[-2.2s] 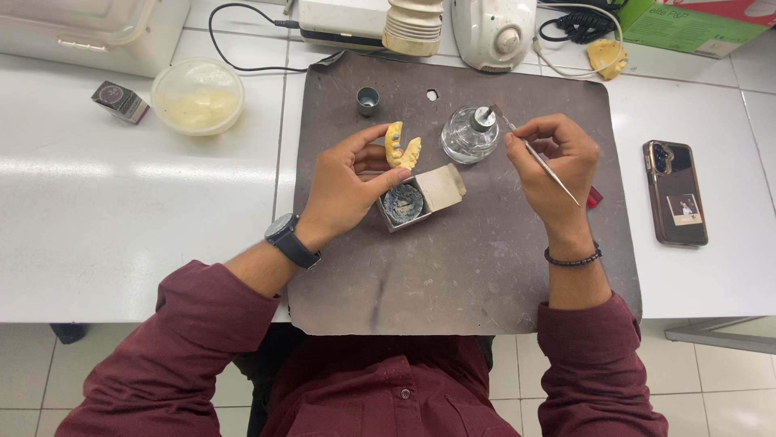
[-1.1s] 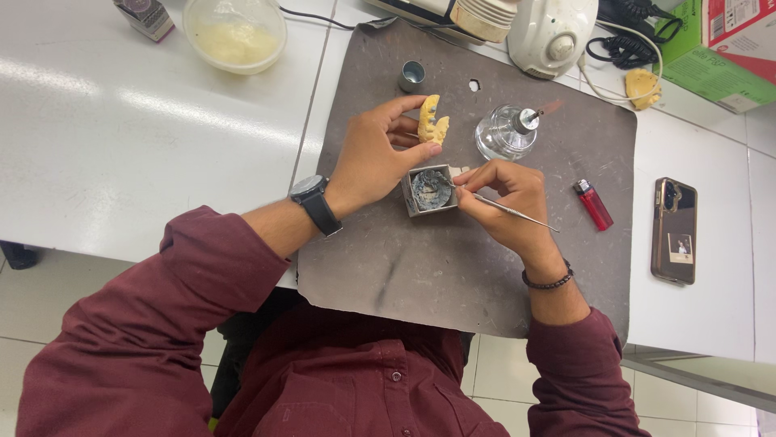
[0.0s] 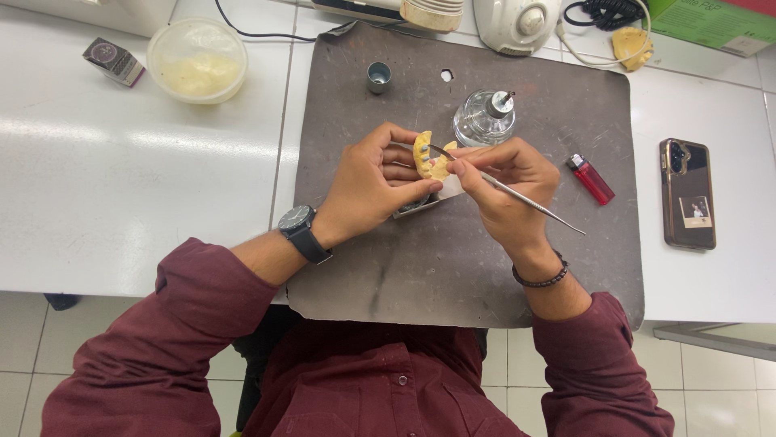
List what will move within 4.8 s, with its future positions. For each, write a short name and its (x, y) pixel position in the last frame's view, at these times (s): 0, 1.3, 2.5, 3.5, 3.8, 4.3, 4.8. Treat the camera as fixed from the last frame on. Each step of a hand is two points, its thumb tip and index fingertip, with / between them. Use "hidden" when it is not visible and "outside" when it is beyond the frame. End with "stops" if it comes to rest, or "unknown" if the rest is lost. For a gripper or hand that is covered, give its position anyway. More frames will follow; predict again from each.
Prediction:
yellow dental arch model: (430, 160) (423, 141) (416, 135) (399, 121) (400, 122) (400, 124) (432, 159)
metal wax carving tool: (508, 191) (595, 138) (550, 153) (482, 206) (479, 207) (491, 201) (514, 184)
left hand: (435, 185)/(422, 140) (425, 160)/(405, 123) (420, 156)/(400, 120) (408, 137)/(383, 106) (407, 137)/(383, 106) (407, 140)/(383, 106) (435, 185)/(431, 124)
right hand: (459, 162)/(474, 164) (568, 108)/(577, 119) (529, 123)/(540, 131) (450, 198)/(455, 193) (446, 200)/(450, 196) (457, 192)/(461, 189) (472, 168)/(487, 169)

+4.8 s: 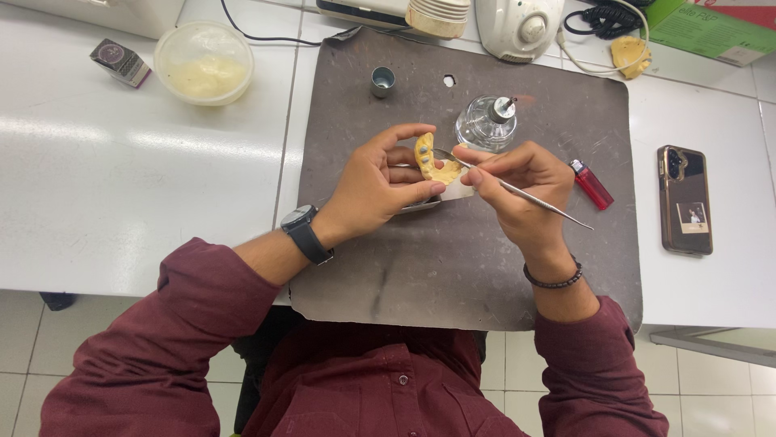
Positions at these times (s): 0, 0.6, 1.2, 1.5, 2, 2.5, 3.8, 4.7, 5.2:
yellow dental arch model: (434, 164) (433, 165) (433, 166) (431, 155) (419, 139) (411, 135) (411, 121) (428, 165) (429, 166)
metal wax carving tool: (515, 189) (502, 195) (503, 194) (559, 184) (554, 156) (554, 156) (494, 196) stops
left hand: (437, 189)/(434, 129) (437, 190)/(433, 130) (437, 190)/(432, 131) (431, 181)/(421, 123) (423, 163)/(408, 107) (418, 157)/(399, 103) (423, 141)/(397, 87) (429, 190)/(417, 136) (428, 190)/(418, 136)
right hand: (473, 173)/(488, 174) (461, 177)/(473, 177) (463, 178)/(476, 175) (511, 143)/(525, 141) (533, 125)/(538, 120) (531, 125)/(538, 122) (457, 188)/(456, 183) (459, 175)/(472, 179) (455, 176)/(467, 177)

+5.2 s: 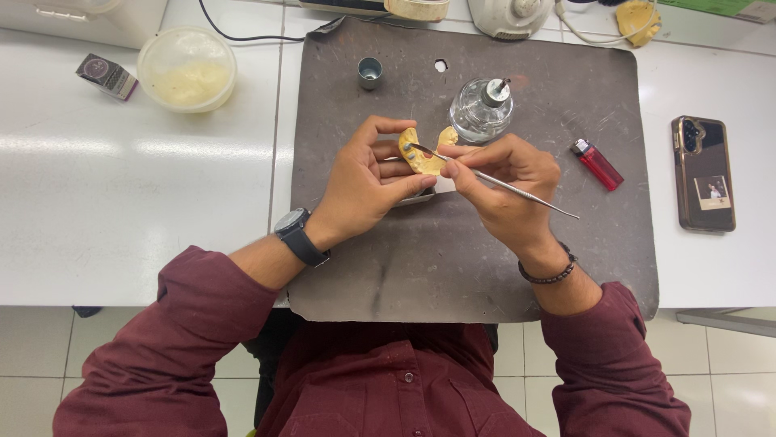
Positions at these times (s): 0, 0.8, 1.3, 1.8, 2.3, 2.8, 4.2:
yellow dental arch model: (426, 155) (427, 155) (415, 142) (413, 136) (413, 138) (409, 133) (424, 150)
metal wax carving tool: (495, 181) (494, 181) (557, 162) (556, 139) (554, 141) (555, 149) (518, 168)
left hand: (426, 181)/(412, 126) (426, 182)/(414, 126) (420, 168)/(398, 118) (421, 159)/(397, 109) (422, 160)/(398, 112) (419, 156)/(394, 108) (437, 174)/(409, 125)
right hand: (452, 164)/(464, 164) (452, 163)/(465, 163) (509, 124)/(525, 119) (531, 107)/(540, 111) (525, 108)/(535, 112) (522, 110)/(531, 111) (480, 161)/(494, 158)

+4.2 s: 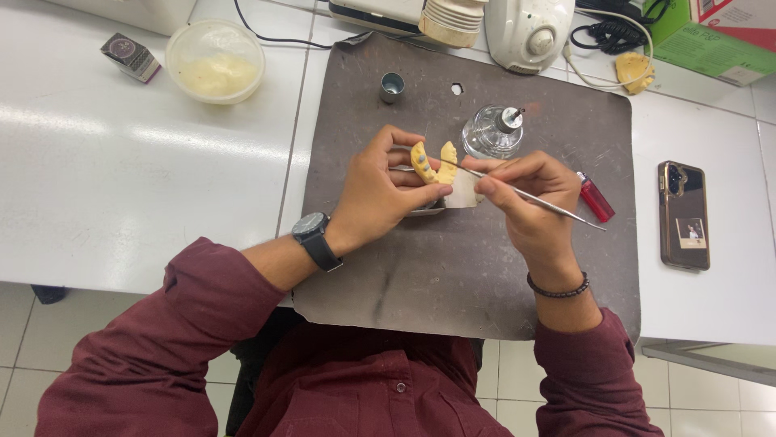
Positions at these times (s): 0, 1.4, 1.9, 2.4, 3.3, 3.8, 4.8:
yellow dental arch model: (433, 166) (440, 174) (439, 174) (426, 152) (416, 142) (409, 136) (440, 173)
metal wax carving tool: (521, 193) (510, 207) (519, 204) (564, 167) (562, 190) (483, 221) (518, 212)
left hand: (443, 190)/(421, 141) (454, 193)/(430, 150) (452, 194)/(427, 149) (438, 175)/(411, 131) (429, 162)/(400, 123) (425, 153)/(393, 115) (455, 193)/(430, 148)
right hand: (487, 182)/(500, 181) (467, 180)/(481, 188) (477, 175)/(491, 182) (542, 135)/(551, 135) (516, 153)/(528, 150) (450, 204)/(454, 199) (474, 183)/(491, 190)

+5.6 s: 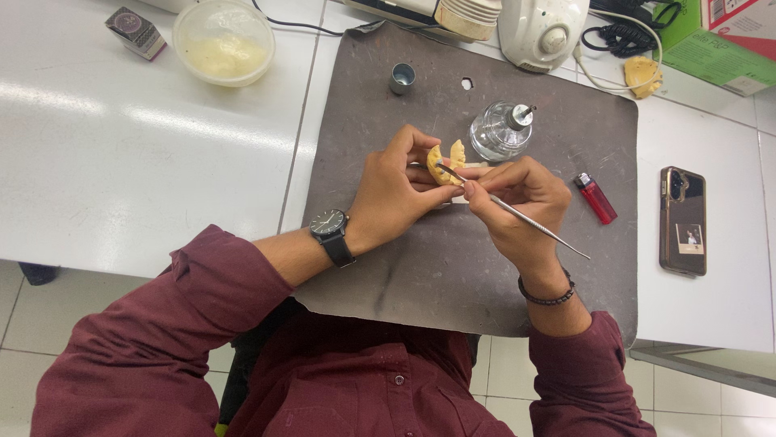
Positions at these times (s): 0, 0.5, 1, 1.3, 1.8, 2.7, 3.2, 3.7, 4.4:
yellow dental arch model: (445, 168) (445, 167) (440, 160) (433, 150) (438, 152) (419, 134) (420, 134) (443, 167) (444, 169)
metal wax carving tool: (513, 211) (513, 212) (566, 177) (554, 170) (556, 173) (493, 218) (482, 217) (521, 203) (513, 211)
left hand: (460, 187)/(437, 140) (458, 187)/(436, 142) (454, 184)/(428, 139) (447, 173)/(420, 131) (446, 175)/(425, 128) (433, 154)/(404, 112) (433, 154)/(405, 112) (456, 187)/(431, 144) (462, 191)/(434, 146)
right hand: (470, 182)/(484, 186) (471, 182)/(485, 187) (538, 138)/(553, 141) (538, 140)/(546, 137) (536, 136)/(546, 137) (457, 203)/(464, 198) (450, 201)/(454, 194) (479, 182)/(492, 185) (470, 184)/(483, 191)

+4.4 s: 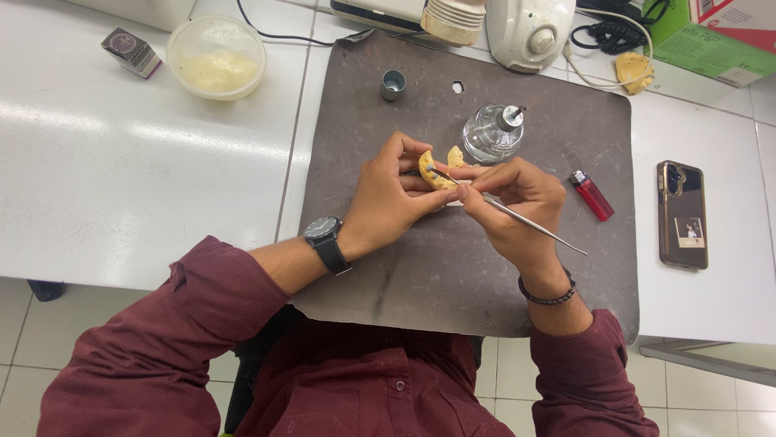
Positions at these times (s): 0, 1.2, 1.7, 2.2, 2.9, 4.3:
yellow dental arch model: (439, 172) (439, 171) (435, 160) (433, 157) (431, 156) (415, 132)
metal wax carving tool: (508, 211) (518, 212) (570, 179) (558, 170) (556, 169) (514, 192)
left hand: (457, 193)/(428, 150) (453, 191)/(427, 148) (443, 183)/(421, 140) (441, 179)/(418, 137) (439, 179)/(416, 136) (427, 153)/(396, 114)
right hand: (465, 186)/(478, 193) (468, 179)/(482, 181) (544, 135)/(552, 142) (534, 136)/(545, 136) (532, 135)/(542, 136) (470, 183)/(478, 176)

